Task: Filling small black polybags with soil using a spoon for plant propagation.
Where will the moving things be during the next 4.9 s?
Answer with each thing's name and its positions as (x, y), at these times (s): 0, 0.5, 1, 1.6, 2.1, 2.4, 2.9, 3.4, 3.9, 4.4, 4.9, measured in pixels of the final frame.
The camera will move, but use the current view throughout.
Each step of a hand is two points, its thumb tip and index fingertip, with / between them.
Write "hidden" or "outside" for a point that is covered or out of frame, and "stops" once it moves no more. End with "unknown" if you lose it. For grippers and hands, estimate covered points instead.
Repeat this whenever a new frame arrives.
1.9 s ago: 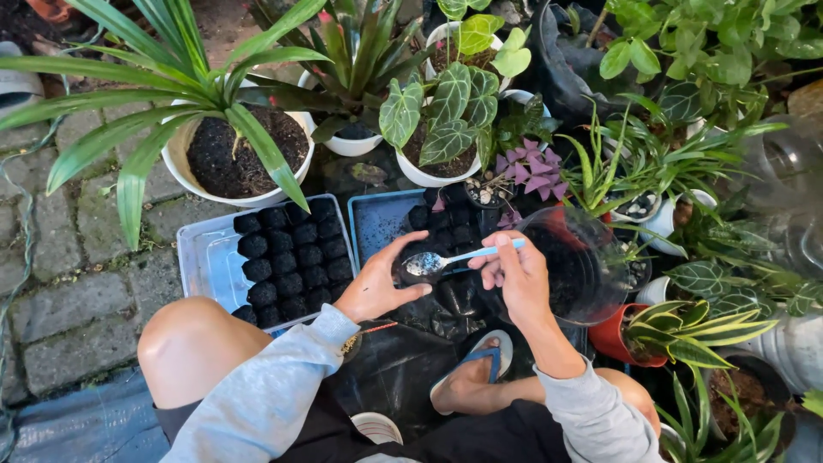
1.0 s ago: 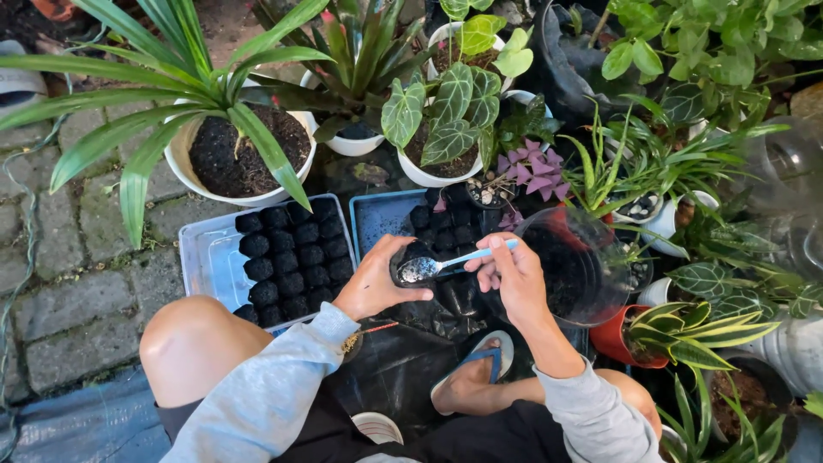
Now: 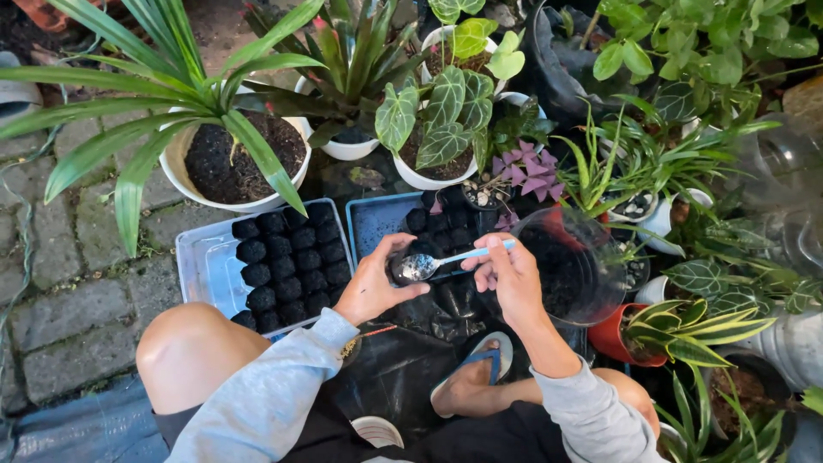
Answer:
left hand: (427, 289)/(413, 236) (432, 298)/(423, 246) (420, 293)/(422, 238) (418, 291)/(417, 236) (424, 299)/(411, 249) (425, 302)/(415, 246) (424, 298)/(422, 237) (422, 298)/(428, 242) (423, 303)/(427, 245) (426, 306)/(425, 248) (428, 305)/(427, 254)

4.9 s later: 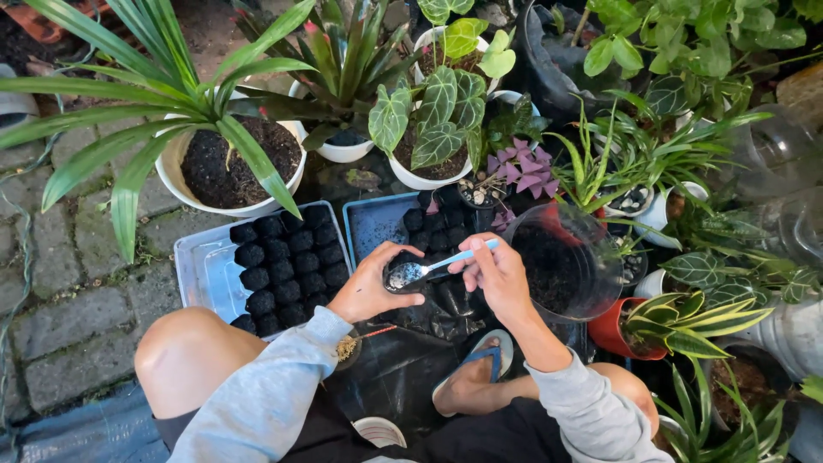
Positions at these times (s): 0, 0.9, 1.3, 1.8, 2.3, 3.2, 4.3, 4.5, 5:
metal spoon: (442, 262) (450, 259) (443, 257) (442, 261) (444, 262) (450, 248) (545, 254) (536, 260) (547, 252)
small black soil-filled polybag: (404, 273) (406, 272) (405, 271) (405, 272) (406, 271) (404, 262) (407, 260) stops
left hand: (424, 305)/(422, 254) (419, 297)/(417, 239) (425, 301)/(410, 247) (425, 301)/(416, 247) (424, 299)/(412, 244) (419, 286)/(407, 238) (424, 282)/(418, 238) (427, 280)/(417, 237) (422, 279)/(403, 240)
right hand: (476, 240)/(460, 248) (485, 238)/(469, 245) (480, 240)/(463, 245) (476, 242)/(461, 248) (477, 240)/(462, 248) (491, 236)/(474, 238) (563, 237)/(558, 240) (541, 244)/(532, 249) (574, 239)/(559, 244)

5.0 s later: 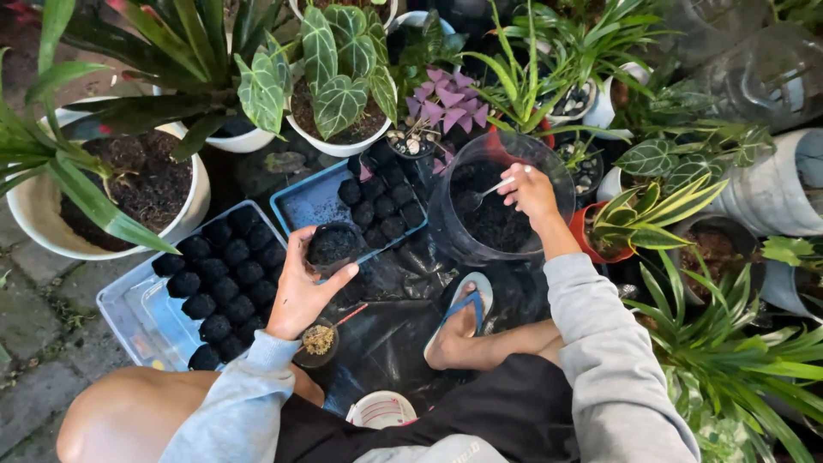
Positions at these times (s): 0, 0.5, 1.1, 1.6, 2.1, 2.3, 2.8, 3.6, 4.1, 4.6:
metal spoon: (492, 189) (501, 169) (378, 231) (354, 249) (359, 253) (358, 252) (398, 211) (382, 242) (379, 244) (370, 249)
small black soil-filled polybag: (332, 248) (341, 252) (333, 263) (319, 261) (323, 259) (322, 260) (323, 254) (332, 263) stops
left hand: (353, 268)/(321, 230) (378, 279)/(346, 227) (365, 288)/(335, 233) (348, 279)/(318, 229) (349, 279)/(321, 231) (350, 279)/(322, 232) (344, 277)/(315, 229) (354, 287)/(335, 231) (351, 288)/(331, 230) (363, 296)/(333, 242)
right hand: (516, 168)/(503, 176) (547, 146)/(523, 155) (425, 207)/(403, 216) (393, 255)/(380, 251) (406, 252)/(388, 251) (404, 248)/(386, 249) (455, 200)/(429, 205) (431, 207)/(408, 222) (422, 209)/(401, 226) (414, 215)/(394, 231)

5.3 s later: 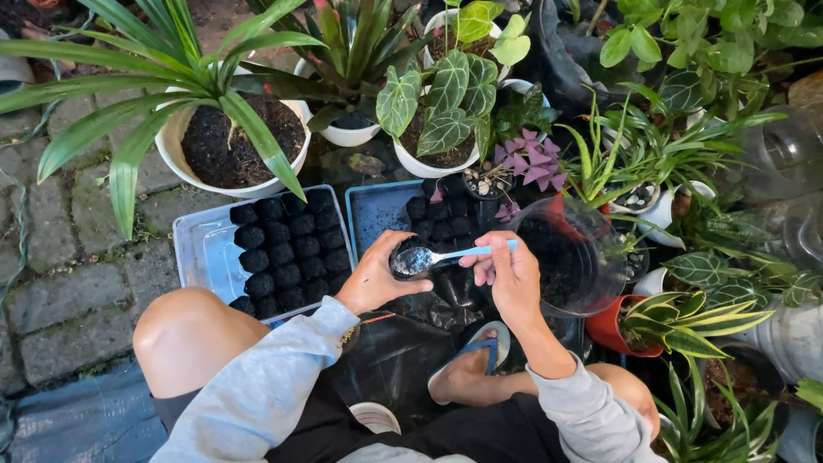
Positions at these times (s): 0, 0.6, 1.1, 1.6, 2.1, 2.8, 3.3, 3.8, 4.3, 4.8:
right hand: (497, 237)/(476, 245) (506, 233)/(485, 239) (505, 234)/(483, 240) (497, 235)/(476, 243) (501, 232)/(482, 242) (494, 234)/(475, 242) (482, 240)/(476, 237) (489, 237)/(482, 233) (485, 238)/(478, 235) (495, 234)/(487, 230)

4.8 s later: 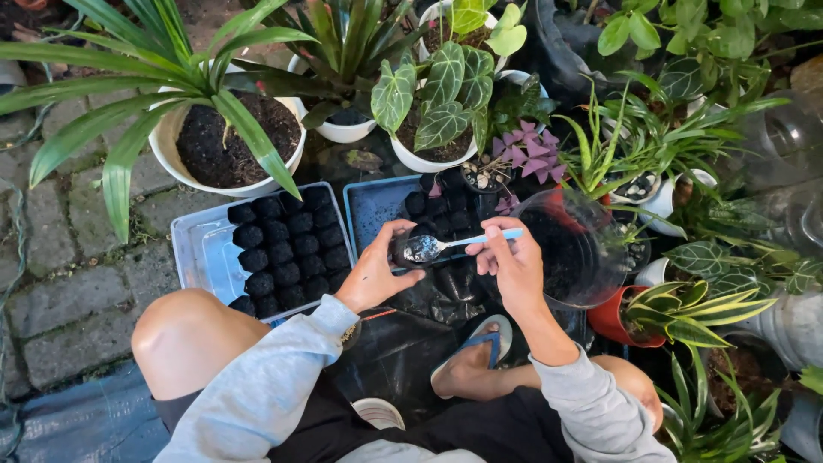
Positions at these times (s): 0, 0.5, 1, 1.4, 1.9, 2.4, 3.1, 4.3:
small black soil-filled polybag: (410, 250) (407, 251) (416, 256) (413, 254) (411, 253) (408, 251) (407, 242) (398, 237)
left hand: (425, 278)/(414, 225) (426, 279)/(419, 228) (430, 289)/(426, 229) (423, 288)/(418, 229) (423, 283)/(421, 229) (424, 279)/(414, 223) (423, 268)/(410, 215) (412, 257)/(401, 207)
right hand: (493, 228)/(485, 224) (484, 232)/(475, 229) (492, 227)/(484, 223) (486, 232)/(476, 228) (484, 232)/(473, 230) (482, 229)/(471, 229) (483, 227)/(471, 228) (515, 230)/(493, 230)

